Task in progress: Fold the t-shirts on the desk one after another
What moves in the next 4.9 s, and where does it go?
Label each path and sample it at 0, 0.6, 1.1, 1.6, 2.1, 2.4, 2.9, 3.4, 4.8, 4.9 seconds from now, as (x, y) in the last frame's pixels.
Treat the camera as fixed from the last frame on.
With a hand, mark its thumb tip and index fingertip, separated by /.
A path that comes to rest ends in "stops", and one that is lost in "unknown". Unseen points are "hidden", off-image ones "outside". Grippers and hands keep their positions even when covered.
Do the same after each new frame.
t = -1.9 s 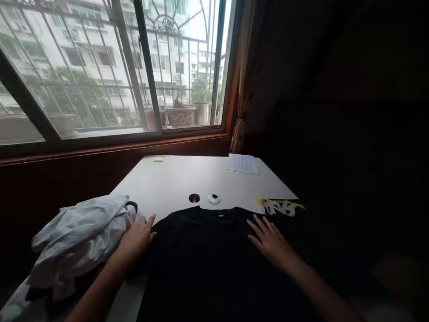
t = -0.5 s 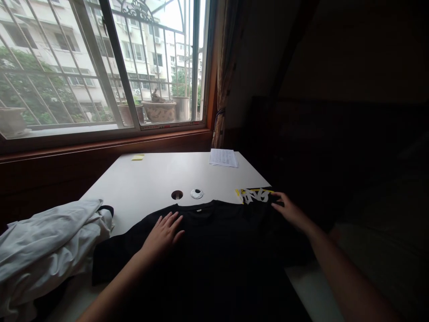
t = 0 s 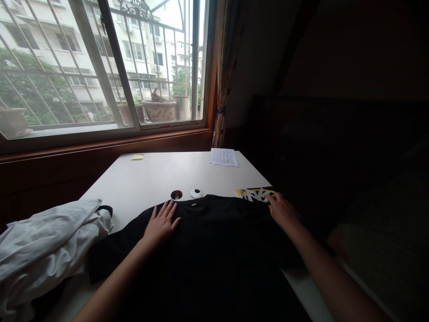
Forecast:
left hand: (180, 219)/(178, 204) (175, 213)/(169, 200) (173, 209)/(168, 196) (174, 205)/(171, 194) (174, 202)/(171, 192) (166, 203)/(163, 193) (137, 220)/(134, 207) (128, 214)/(129, 201) (124, 256)/(121, 251) (123, 256)/(123, 255)
right hand: (270, 204)/(265, 195) (204, 211)/(205, 198) (212, 209)/(213, 196) unknown

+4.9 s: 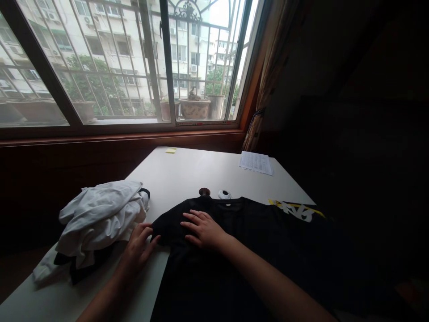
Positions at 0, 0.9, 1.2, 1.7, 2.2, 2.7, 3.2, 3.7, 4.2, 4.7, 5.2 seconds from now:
black Nike t-shirt: (227, 264) (225, 263) (225, 263) (225, 262) (223, 260) (221, 259) (221, 261) (223, 266) (217, 265) (213, 260) (207, 255)
left hand: (158, 237)/(157, 235) (164, 253)/(169, 256) (166, 252)/(171, 250) (164, 252)/(177, 240) (151, 240)/(155, 236) (141, 233)/(142, 234) (168, 248)/(174, 229) (165, 242)/(158, 231) (192, 211)/(188, 198) (185, 205)/(183, 193) (177, 200)/(175, 190)
right hand: (186, 238)/(181, 224) (193, 219)/(185, 218) (187, 240)/(176, 229) (187, 230)/(175, 228) (180, 215)/(175, 214) (167, 199)/(160, 198) (192, 221)/(187, 212) (205, 238)/(200, 220) (219, 230)/(216, 212) (236, 212)/(236, 199) (249, 208)/(248, 197)

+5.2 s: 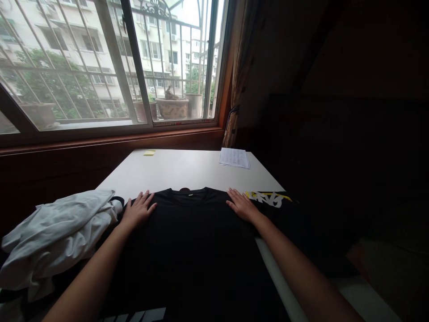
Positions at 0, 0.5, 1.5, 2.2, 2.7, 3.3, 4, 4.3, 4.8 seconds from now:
left hand: (155, 204)/(153, 194) (153, 200)/(152, 191) (242, 243)/(252, 237) (243, 252)/(244, 251) (242, 251)/(246, 251) (245, 236)/(252, 224) (238, 224)/(238, 208) (238, 224)/(238, 208) (240, 215)/(238, 204)
right hand: (227, 202)/(226, 191) (224, 196)/(223, 186) (256, 211)/(259, 203) (258, 210)/(257, 200) (257, 203)/(261, 202) (255, 193)/(255, 190) (260, 218)/(262, 207) (257, 219)/(261, 217) (262, 226)/(265, 219)

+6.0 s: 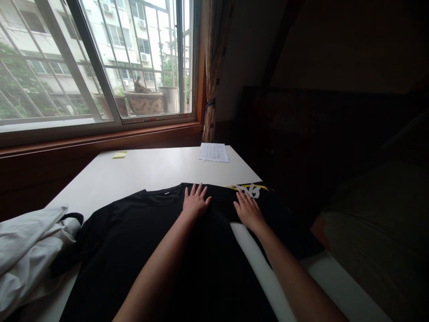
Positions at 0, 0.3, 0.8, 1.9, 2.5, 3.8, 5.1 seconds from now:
black Nike t-shirt: (168, 252) (168, 252) (167, 250) (168, 252) (166, 259) (166, 260) (176, 258)
left hand: (212, 197)/(208, 187) (210, 196)/(209, 185) (212, 196)/(210, 185) (219, 220)/(227, 213) (218, 267)/(230, 248) (233, 279)/(246, 252) (142, 205)/(134, 197)
right hand: (236, 202)/(236, 193) (239, 201)/(238, 192) (238, 201)/(239, 193) (230, 211)/(228, 199) (229, 212)/(228, 198) (238, 188)/(240, 188) unknown

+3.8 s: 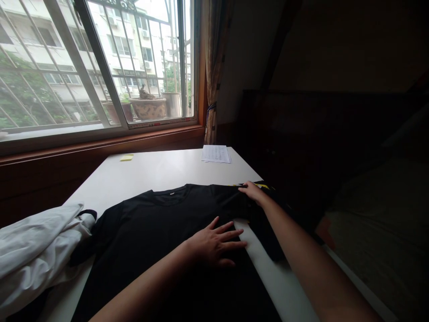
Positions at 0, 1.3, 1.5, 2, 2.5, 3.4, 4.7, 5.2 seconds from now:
black Nike t-shirt: (173, 253) (181, 252) (182, 253) (184, 252) (185, 251) (192, 255) (183, 250) (183, 250)
left hand: (235, 268)/(247, 244) (149, 203)/(141, 196) (151, 203)/(145, 194) (163, 197)/(156, 190) unknown

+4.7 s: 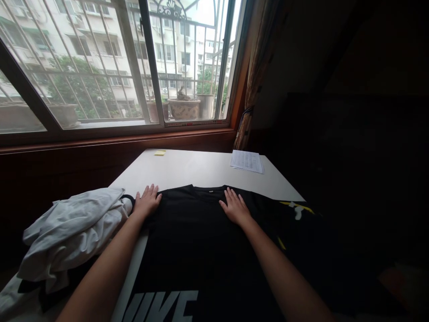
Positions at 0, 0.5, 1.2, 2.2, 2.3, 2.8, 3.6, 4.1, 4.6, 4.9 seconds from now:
black Nike t-shirt: (204, 256) (203, 255) (202, 255) (199, 252) (198, 253) stops

